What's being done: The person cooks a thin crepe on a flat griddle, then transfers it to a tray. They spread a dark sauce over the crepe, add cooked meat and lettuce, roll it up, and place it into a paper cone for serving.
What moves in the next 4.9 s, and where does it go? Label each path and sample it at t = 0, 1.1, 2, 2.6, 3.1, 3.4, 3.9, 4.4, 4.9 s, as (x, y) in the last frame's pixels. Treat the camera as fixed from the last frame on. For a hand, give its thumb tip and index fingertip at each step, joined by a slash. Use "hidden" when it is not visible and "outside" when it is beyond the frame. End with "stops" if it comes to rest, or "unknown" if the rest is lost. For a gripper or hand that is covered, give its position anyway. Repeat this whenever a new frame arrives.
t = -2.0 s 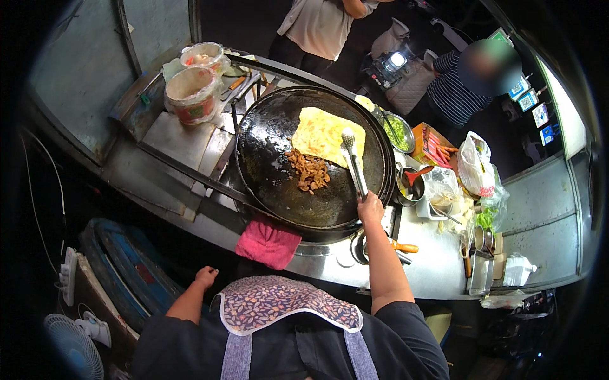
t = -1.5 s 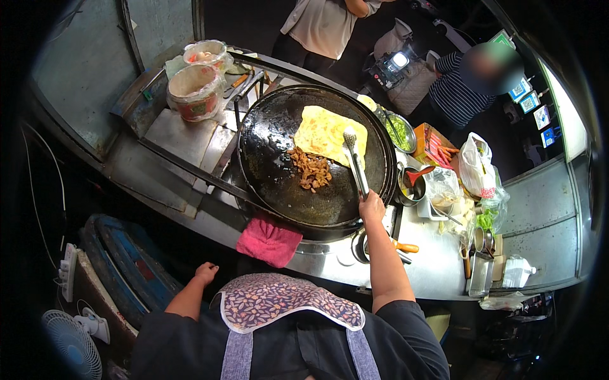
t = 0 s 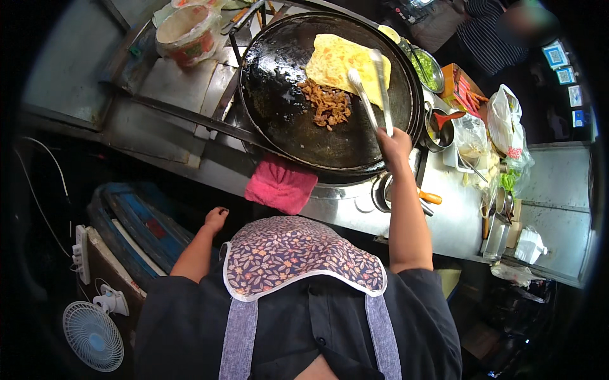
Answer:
metal tongs: (376, 98) (359, 69) (394, 125) (374, 147) (354, 125) (350, 128) (421, 130) (388, 83) (481, 170)
yellow egg crepe: (347, 67) (376, 69) (358, 70) (356, 72) (356, 72) (356, 72) (356, 72) (362, 71) (468, 146)
left hand: (227, 211)/(225, 211) (220, 223)/(218, 226) (218, 227)/(216, 228) (233, 224)/(231, 223) (228, 226)/(226, 226) (225, 229)/(223, 230) (216, 225)/(213, 221) (207, 82)/(204, 74) (192, 38)/(191, 37)
right hand: (378, 131)/(380, 131) (364, 105)/(378, 92) (398, 160)/(404, 140) (384, 175)/(386, 143) (364, 152)/(362, 136) (362, 157)/(367, 133) (427, 141)/(422, 146) (399, 112)/(395, 99) (472, 213)/(477, 198)

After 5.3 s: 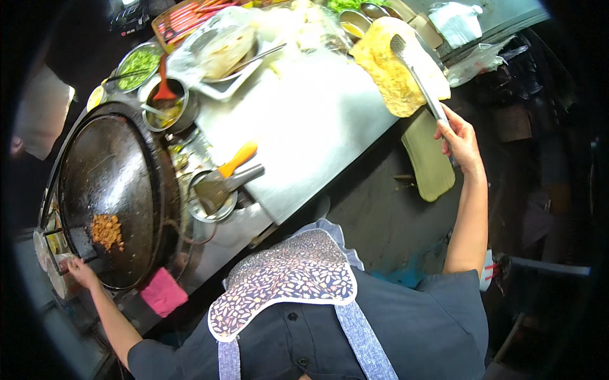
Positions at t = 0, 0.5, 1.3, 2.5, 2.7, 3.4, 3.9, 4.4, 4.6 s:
metal tongs: (422, 87) (420, 71) (308, 92) (353, 72) stops
wooden sauce brush: hidden (380, 21) (380, 21) (414, 73) (421, 42) (419, 57) (426, 58) (414, 24) (386, 20)
left hand: (74, 253)/(71, 254) (309, 138)/(306, 117) (313, 96)/(304, 96) (393, 97)/(384, 61) (392, 96)/(383, 60) (397, 93)/(384, 60) (395, 94)/(382, 61) (398, 92)/(389, 66) (397, 89)/(396, 78)
right hand: (437, 121)/(435, 104) (423, 83)/(421, 84) (392, 42)/(388, 27) (421, 59)/(417, 61) (426, 32)/(423, 32) (428, 64)/(425, 61) (427, 47)/(425, 50) (422, 18)/(418, 16) (380, 21)/(378, 17)

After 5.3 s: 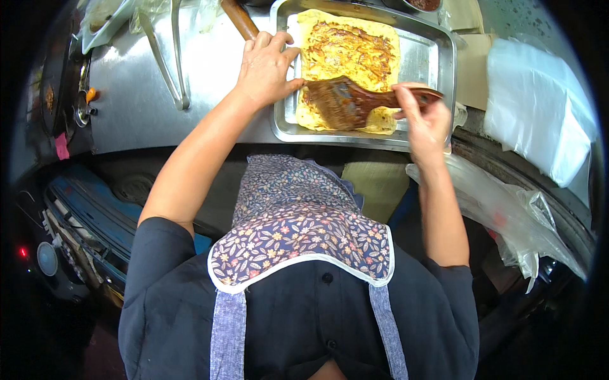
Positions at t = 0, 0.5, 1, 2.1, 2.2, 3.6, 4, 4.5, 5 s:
pile of cooked meat pieces: (50, 97) (50, 97) (50, 97) (50, 97) (50, 97) (50, 97) (50, 97) (62, 93) (53, 106)
wooden sauce brush: (364, 100) (365, 71) (409, 50) (397, 123) (395, 118) hidden hidden hidden hidden
steel spatula with metal handle: (88, 112) (88, 112) (88, 112) (88, 112) (88, 112) (85, 108) (72, 98) (64, 76) (59, 84)
left hand: (296, 78)/(300, 53) (297, 89)/(303, 64) (305, 93)/(306, 69) (297, 104)/(311, 49) (296, 104)/(311, 48) (98, 116)/(94, 108) (76, 152)/(66, 143) (71, 165)/(66, 159) (62, 126)/(54, 118)
right hand: (392, 95)/(390, 93) (414, 63)/(412, 68) (443, 46)/(441, 50) (417, 146)/(419, 134) (414, 132)/(415, 122) (93, 112)/(102, 117) (73, 108)/(79, 108) (64, 76)/(64, 73) (64, 83)/(62, 79)

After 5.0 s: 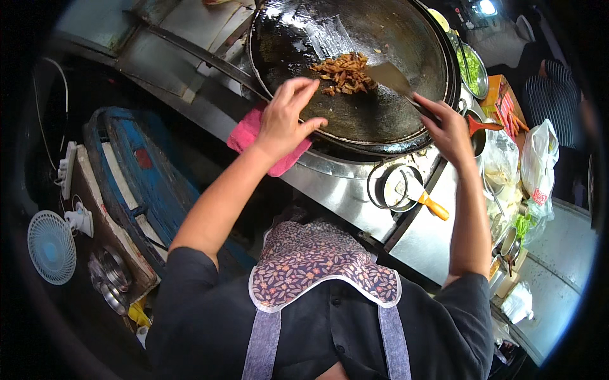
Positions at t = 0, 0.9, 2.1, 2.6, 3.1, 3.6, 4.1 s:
pile of cooked meat pieces: (344, 73) (380, 85) (488, 268) stops
steel spatula with metal handle: (403, 89) (420, 118) (490, 284) (487, 249) (370, 68) (340, 81) (431, 129)
left hand: (321, 121)/(316, 82) (342, 75)/(384, 47) (476, 253)/(481, 252) (444, 228)/(455, 224) (313, 203)/(309, 190) (328, 181)/(324, 167) (350, 131)/(353, 105)
right hand: (421, 119)/(414, 97) (398, 127)/(398, 108) (484, 287)/(485, 281) (483, 261)/(488, 247) (373, 72)/(373, 59) (361, 90)/(351, 76) (450, 138)/(441, 119)

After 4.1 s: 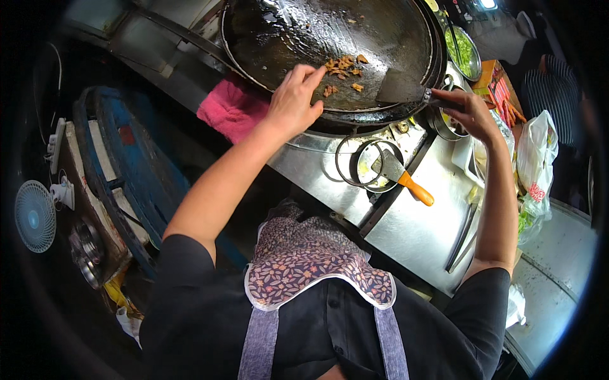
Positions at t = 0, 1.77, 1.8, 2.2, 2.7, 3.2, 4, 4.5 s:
pile of cooked meat pieces: (488, 273) (488, 273) (488, 273) (488, 273) (488, 273) (480, 263) (473, 260) (473, 260)
steel spatula with metal handle: (417, 93) (384, 102) (395, 109) (477, 253) (482, 278) (479, 280) (479, 274) (479, 274)
metal seasoning shaker: hidden hidden hidden hidden hidden (513, 201) (506, 176) (493, 264)
left hand: (320, 102)/(322, 71) (363, 76)/(392, 40) (390, 89)/(422, 54) (476, 256)/(492, 240) (469, 272)/(472, 269) (464, 263)/(470, 260) (509, 182)/(518, 171) (499, 268)/(493, 249)
right hand: (441, 110)/(429, 88) (402, 137)/(405, 111) (411, 147)/(416, 121) (470, 275)/(480, 264) (474, 293)/(481, 285) (468, 298)/(475, 291) (474, 287)/(482, 279) (492, 277)/(504, 262)

